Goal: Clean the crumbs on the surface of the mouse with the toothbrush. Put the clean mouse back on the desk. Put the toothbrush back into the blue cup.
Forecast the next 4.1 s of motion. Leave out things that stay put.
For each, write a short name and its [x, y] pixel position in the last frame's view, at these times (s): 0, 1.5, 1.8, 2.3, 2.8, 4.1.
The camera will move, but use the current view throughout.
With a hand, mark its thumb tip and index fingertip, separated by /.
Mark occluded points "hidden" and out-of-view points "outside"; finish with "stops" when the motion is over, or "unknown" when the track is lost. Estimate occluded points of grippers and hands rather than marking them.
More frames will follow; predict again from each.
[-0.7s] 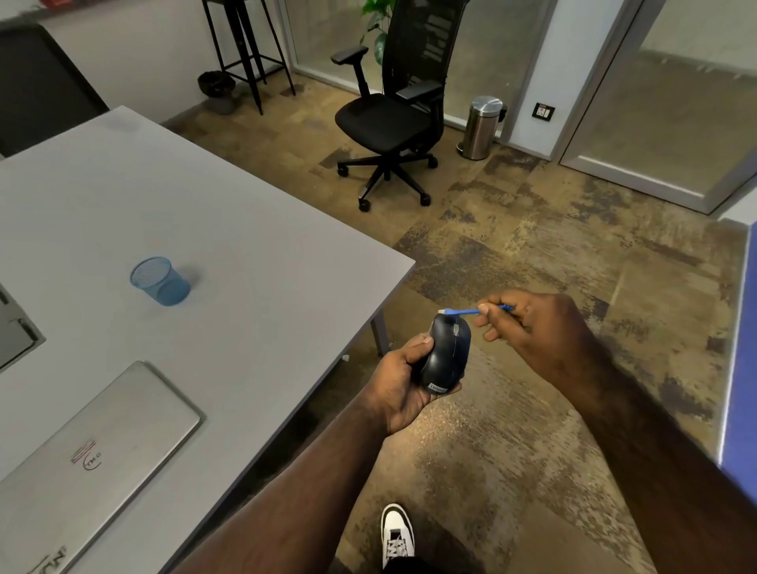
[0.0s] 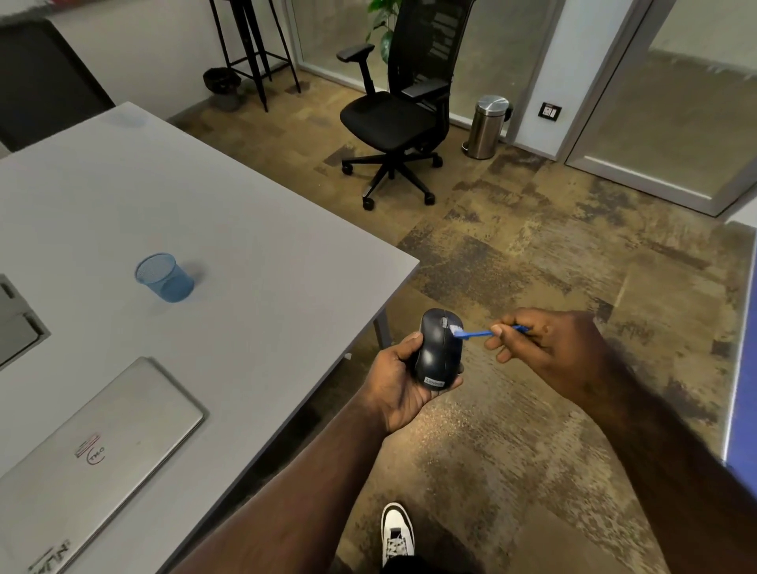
black computer mouse: [439, 348] [252, 342] [231, 331] [223, 333] [228, 341] [221, 342]
blue toothbrush: [485, 333] [268, 308] [250, 302] [236, 309] [242, 318] [143, 282]
left hand: [422, 338]/[445, 340] [245, 344]/[256, 341] [224, 335]/[232, 339] [217, 335]/[222, 341] [224, 343]/[225, 350] [94, 411]/[87, 409]
right hand: [498, 328]/[490, 329] [277, 319]/[276, 313] [257, 311]/[257, 306] [241, 313]/[243, 310] [248, 323]/[251, 319] [141, 274]/[152, 265]

